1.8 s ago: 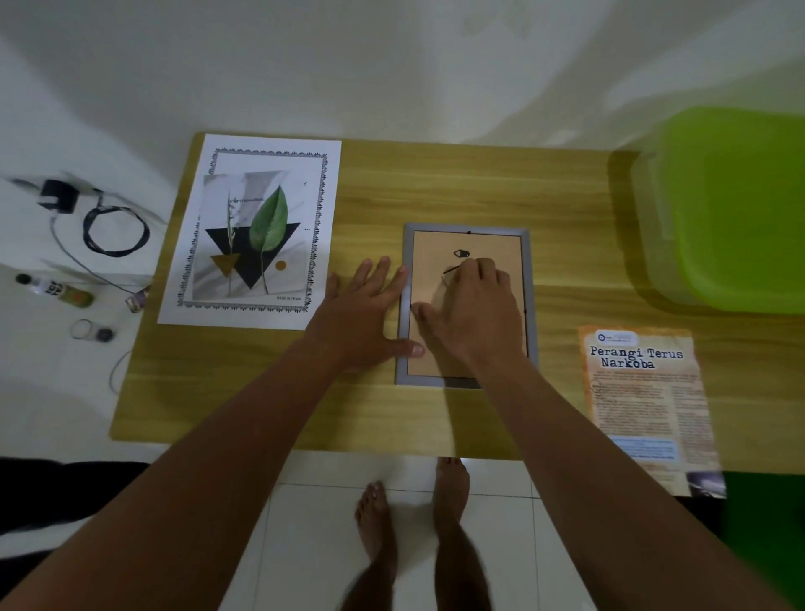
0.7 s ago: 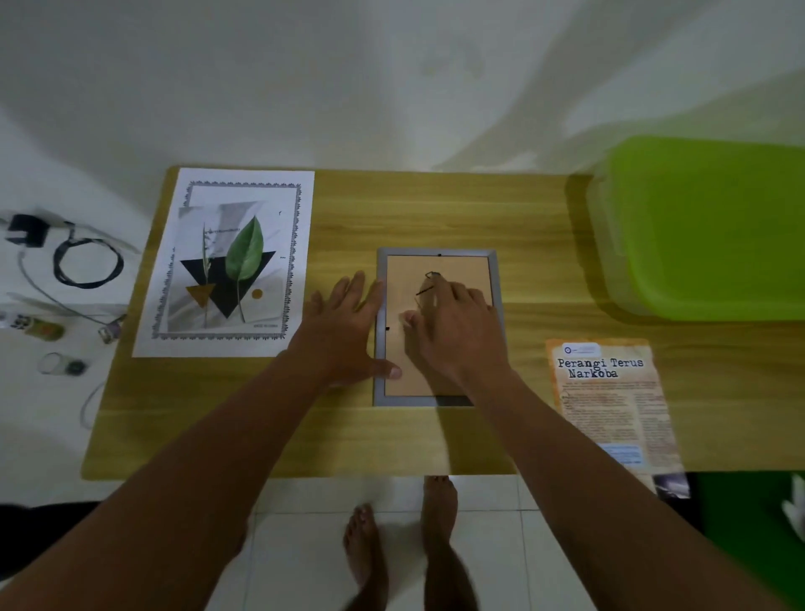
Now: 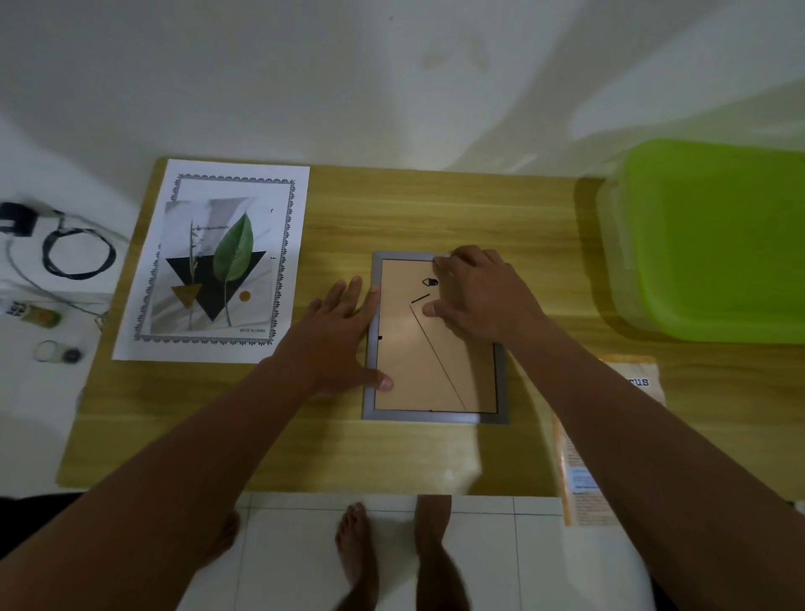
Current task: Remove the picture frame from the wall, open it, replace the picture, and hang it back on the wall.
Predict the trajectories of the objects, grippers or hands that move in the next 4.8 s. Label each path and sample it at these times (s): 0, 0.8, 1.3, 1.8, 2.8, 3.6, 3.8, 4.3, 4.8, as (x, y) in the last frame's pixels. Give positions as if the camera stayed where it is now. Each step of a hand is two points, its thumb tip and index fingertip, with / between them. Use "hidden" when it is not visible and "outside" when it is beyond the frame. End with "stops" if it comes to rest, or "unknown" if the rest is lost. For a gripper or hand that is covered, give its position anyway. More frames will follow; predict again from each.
small gray picture frame: (435, 335) (435, 335) (435, 335) (435, 335) (435, 335) (435, 336) (435, 338) (443, 319) (467, 328)
left hand: (392, 382)/(376, 281) (393, 383)/(376, 282) (393, 383)/(375, 283) (393, 383)/(376, 282) (393, 384)/(377, 284) (391, 333)/(373, 312) (376, 342)/(366, 340) (408, 310)/(403, 262) (432, 342)/(424, 280)
right hand: (425, 308)/(441, 262) (441, 312)/(464, 265) (463, 353)/(489, 357) (469, 363)/(495, 341) (430, 401)/(485, 340) (480, 370)/(494, 336) (483, 375)/(484, 351) (442, 310)/(448, 287) (534, 332)/(521, 252)

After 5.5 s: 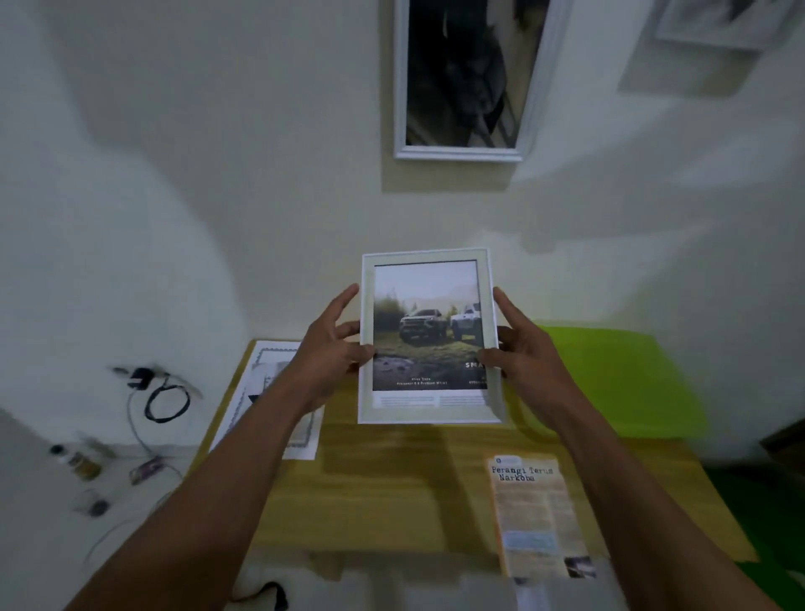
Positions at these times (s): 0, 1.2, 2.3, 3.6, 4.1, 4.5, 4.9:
small gray picture frame: (429, 336) outside outside outside outside outside outside
left hand: (371, 356)/(365, 289) outside outside outside outside outside outside
right hand: (481, 356)/(493, 288) outside outside outside outside outside outside

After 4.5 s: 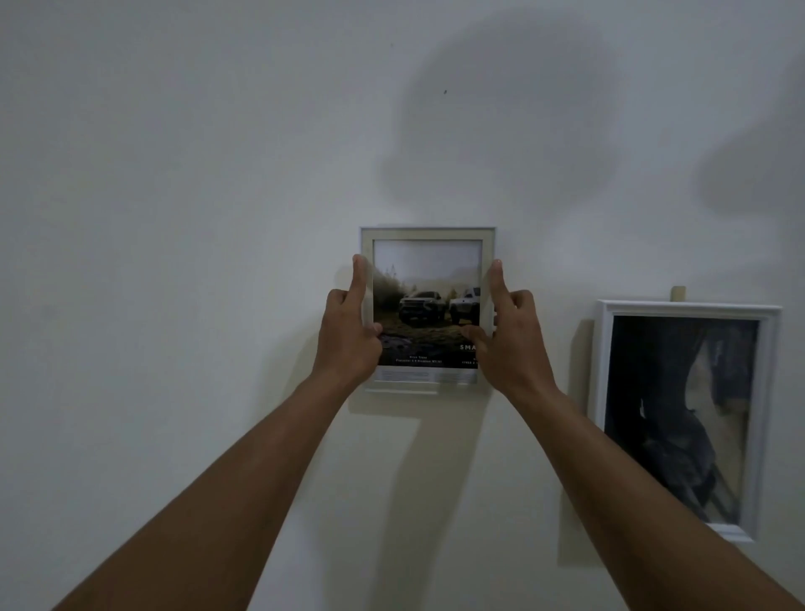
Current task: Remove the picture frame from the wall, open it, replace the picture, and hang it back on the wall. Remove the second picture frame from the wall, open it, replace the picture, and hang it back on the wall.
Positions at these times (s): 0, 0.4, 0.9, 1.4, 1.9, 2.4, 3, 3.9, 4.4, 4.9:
large white picture frame: (680, 417) (680, 417) (680, 417) (680, 417) (680, 417) (680, 417) (680, 417) (701, 398) (756, 504) outside
Hilux car picture: (680, 417) (680, 417) (680, 417) (680, 417) (680, 417) (680, 417) (680, 417) (699, 398) (751, 502) outside
left hand: (372, 326)/(354, 253) (376, 330)/(361, 255) (374, 330)/(354, 271) (387, 328)/(358, 262) (399, 330)/(354, 263) (415, 320)/(393, 265) (614, 411)/(578, 358) (612, 419)/(602, 347) (649, 525)/(616, 420) outside
right hand: (469, 325)/(504, 258) (470, 327)/(503, 261) (469, 331)/(504, 269) (469, 332)/(504, 274) (474, 329)/(508, 270) (502, 326)/(527, 276) (738, 403)/(771, 354) (779, 417)/outside outside outside

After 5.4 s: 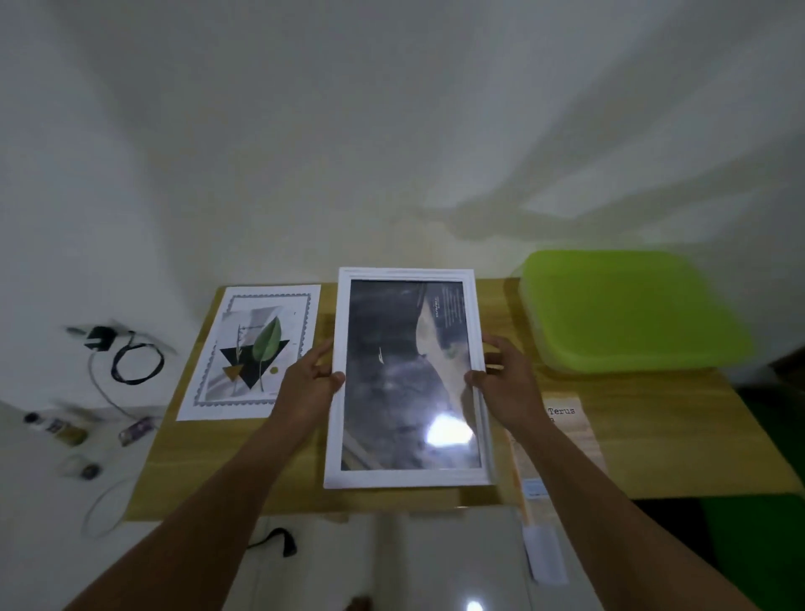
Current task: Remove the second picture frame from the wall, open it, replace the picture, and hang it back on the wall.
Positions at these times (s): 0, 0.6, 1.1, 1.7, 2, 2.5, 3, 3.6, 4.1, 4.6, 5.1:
large white picture frame: (407, 375) (402, 326) (436, 343) (417, 396) (408, 403) (411, 398) stops
large brown backing board: hidden hidden (428, 343) (416, 396) (408, 403) (411, 398) stops
Hilux car picture: (407, 375) (403, 326) hidden hidden hidden hidden hidden hidden hidden hidden hidden
left hand: (341, 372)/(334, 336) (377, 288)/(360, 239) (422, 332)/(438, 283) (361, 406)/(353, 381) (359, 411)/(357, 379) (368, 400)/(358, 372) (351, 392)/(349, 358) (346, 399)/(350, 356) (361, 379)/(353, 353) (364, 383)/(354, 353) (350, 414)/(353, 354)
right hand: (472, 379)/(477, 341) (424, 272)/(427, 258) (460, 283)/(449, 235) (471, 359)/(464, 327) (456, 392)/(459, 349) (453, 392)/(459, 371) (417, 358)/(430, 337) (412, 327)/(412, 334) stops

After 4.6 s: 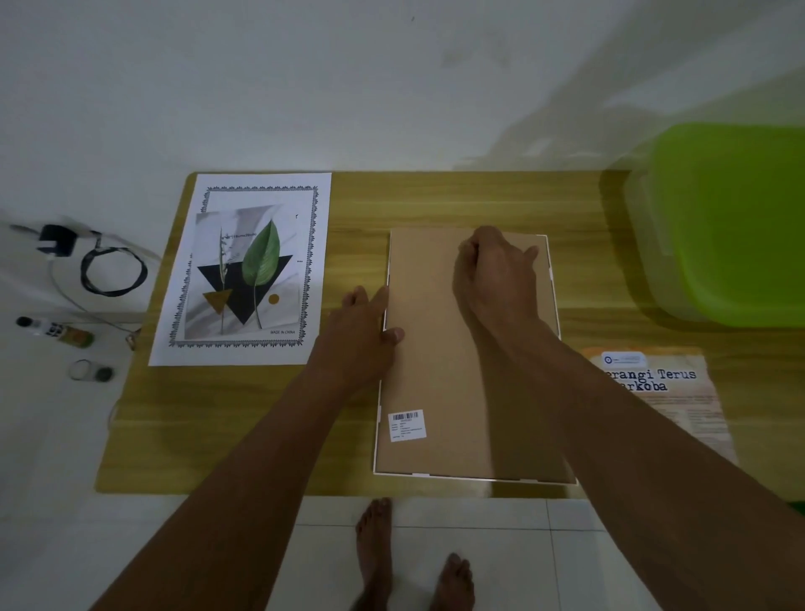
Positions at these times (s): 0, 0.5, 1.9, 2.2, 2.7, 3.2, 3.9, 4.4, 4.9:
large brown backing board: (472, 348) (470, 347) (471, 349) (468, 345) (470, 337) (461, 329) (576, 312) (749, 256) (760, 242)
left hand: (399, 326)/(385, 280) (381, 367)/(383, 282) (400, 312)/(388, 293) (397, 308)/(387, 290) (393, 302)/(388, 289) (377, 289)/(377, 267) (490, 273)/(473, 212) (684, 238)/(667, 178) (703, 232)/(666, 182)
right hand: (477, 245)/(472, 254) (476, 250)/(474, 251) (493, 284)/(558, 252) (502, 290)/(550, 269) (505, 292)/(546, 248) (514, 306)/(539, 271) (671, 307)/(715, 258) outside outside

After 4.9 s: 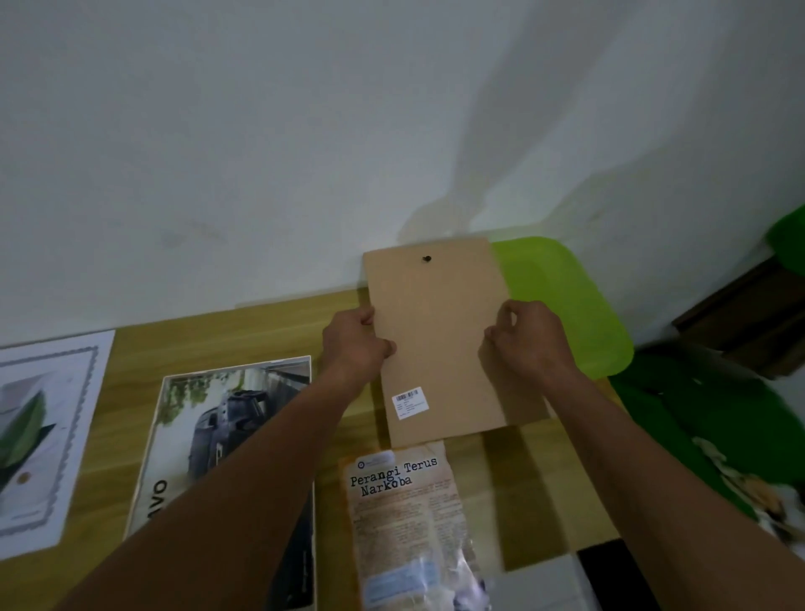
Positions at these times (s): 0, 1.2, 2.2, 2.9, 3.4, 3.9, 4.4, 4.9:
Hilux car picture: (226, 479) (226, 479) (215, 487) (211, 479) (211, 482) (215, 472) (209, 465) (124, 519)
left hand: (394, 343)/(369, 306) (222, 406)/(209, 368) (145, 558)/(134, 516) (164, 541)/(139, 495) (155, 533)/(145, 502) (159, 516)/(145, 494) (122, 507)/(112, 491) (21, 533)/(29, 469)
right hand: (488, 331)/(502, 334) (330, 360)/(341, 324) (235, 518)/(268, 429) (241, 498)/(259, 420) (237, 464)/(265, 395) (263, 460)/(278, 395) (265, 469)/(287, 401) (152, 468)/(157, 440)

